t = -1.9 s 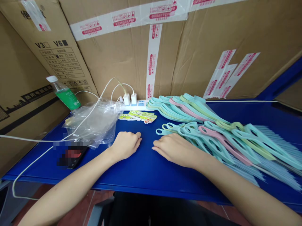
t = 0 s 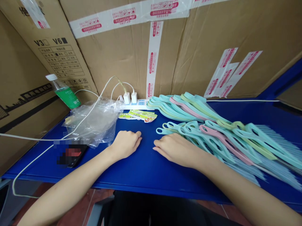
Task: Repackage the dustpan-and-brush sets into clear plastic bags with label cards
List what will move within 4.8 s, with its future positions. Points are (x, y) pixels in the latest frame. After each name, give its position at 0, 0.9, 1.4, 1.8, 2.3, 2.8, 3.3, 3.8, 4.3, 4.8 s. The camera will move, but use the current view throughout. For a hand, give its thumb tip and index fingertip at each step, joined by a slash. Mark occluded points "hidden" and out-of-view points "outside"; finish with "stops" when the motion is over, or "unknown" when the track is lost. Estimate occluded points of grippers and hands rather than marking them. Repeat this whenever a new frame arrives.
right hand: (155, 147)/(160, 151) (155, 147)/(160, 151) (156, 146)/(160, 151) (155, 147)/(160, 151) (155, 147)/(160, 151) (156, 147)/(161, 152) (157, 146)/(161, 152) (168, 136)/(160, 141) (218, 102)/(213, 107) (221, 106)/(214, 108)

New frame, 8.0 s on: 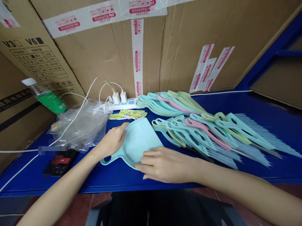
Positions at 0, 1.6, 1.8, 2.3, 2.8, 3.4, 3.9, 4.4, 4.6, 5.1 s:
light blue dustpan: (138, 143) (138, 150) (140, 149) (126, 153) (127, 159) (131, 164) (136, 170) (144, 167) stops
light blue hand brush: (248, 129) (247, 123) (217, 127) (142, 147) (128, 153) (127, 161) (134, 163) (140, 161) (138, 163) (140, 164)
left hand: (126, 131)/(131, 127) (123, 135)/(129, 134) (123, 136)/(129, 128) (118, 140)/(123, 138) (120, 137)/(123, 139) (123, 147)/(128, 139) (130, 146)/(136, 140) (132, 138)/(135, 133) (126, 147)/(129, 145) (129, 150)/(134, 146)
right hand: (140, 174)/(139, 168) (236, 125)/(226, 123) (205, 144)/(189, 134) (142, 167)/(130, 161) (121, 167)/(115, 160) (153, 134)/(146, 132) (159, 129)/(153, 132) (146, 151)/(137, 142) (142, 178)/(128, 151) (144, 184)/(127, 154)

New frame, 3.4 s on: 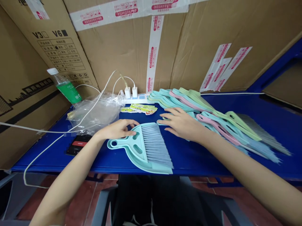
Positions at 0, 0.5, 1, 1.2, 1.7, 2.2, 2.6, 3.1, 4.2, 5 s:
light blue dustpan: (143, 151) (148, 156) (155, 155) (156, 156) (158, 155) (159, 155) (160, 155) (160, 156) (150, 153) (148, 153)
light blue hand brush: (143, 146) (149, 148) (155, 147) (154, 148) (155, 149) (156, 150) (156, 150) (156, 151) (146, 147) (145, 147)
left hand: (138, 134)/(141, 129) (144, 134)/(148, 130) (146, 127)/(148, 124) (141, 134)/(142, 134) (145, 137)/(147, 135) (146, 137)/(149, 138) (146, 137)/(149, 138) (147, 138)/(149, 139) (136, 143)/(141, 135) (136, 141)/(142, 134)
right hand: (165, 126)/(158, 124) (170, 121)/(164, 125) (160, 139)/(151, 131) (155, 162)/(141, 138) (157, 167)/(141, 141) (157, 166)/(141, 142) stops

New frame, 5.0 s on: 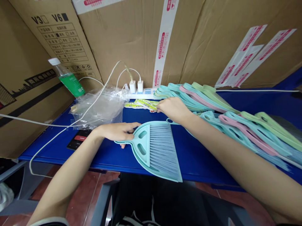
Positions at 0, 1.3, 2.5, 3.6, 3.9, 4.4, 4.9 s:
yellow-green label card: (149, 104) (163, 141) (161, 143) (160, 139) stops
left hand: (140, 140)/(146, 132) (144, 135)/(148, 127) (144, 136)/(148, 130) (156, 106)/(164, 87) (158, 97)/(168, 81) (156, 92)/(165, 78) (155, 91)/(166, 76)
right hand: (161, 108)/(160, 112) (177, 119)/(168, 119) (183, 122)/(173, 121) unknown

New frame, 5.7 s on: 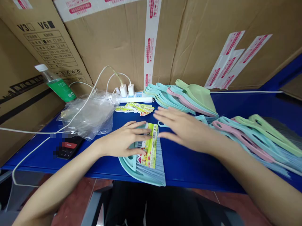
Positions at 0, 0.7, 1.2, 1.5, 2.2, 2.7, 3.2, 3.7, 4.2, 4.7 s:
light blue dustpan: (141, 161) (140, 155) (139, 159) (140, 159) (148, 154) (150, 154) (151, 159) (146, 146) (156, 143) (160, 141)
light blue hand brush: (135, 159) (136, 150) (137, 151) (137, 151) (144, 147) (146, 146) (147, 151) (142, 140) (152, 139) (155, 138)
yellow-green label card: (149, 146) (152, 155) (152, 159) (153, 158) (162, 155) (164, 156) (165, 159) (160, 144) (168, 140) (172, 138)
left hand: (146, 155)/(155, 140) (130, 132)/(135, 129) (134, 130)/(140, 128) (133, 129)/(140, 128) (131, 126)/(136, 124) (135, 129)/(138, 130) (136, 131)/(140, 133) (130, 125)/(133, 126) (125, 115)/(128, 111) (107, 117)/(115, 102)
right hand: (158, 132)/(151, 116) (153, 139)/(147, 127) (167, 123)/(158, 124) (167, 120)/(161, 122) (151, 158)/(148, 130) (152, 145)/(148, 125) (164, 124)/(151, 120) (163, 126)/(160, 108) (164, 130)/(162, 111) (167, 129)/(164, 110)

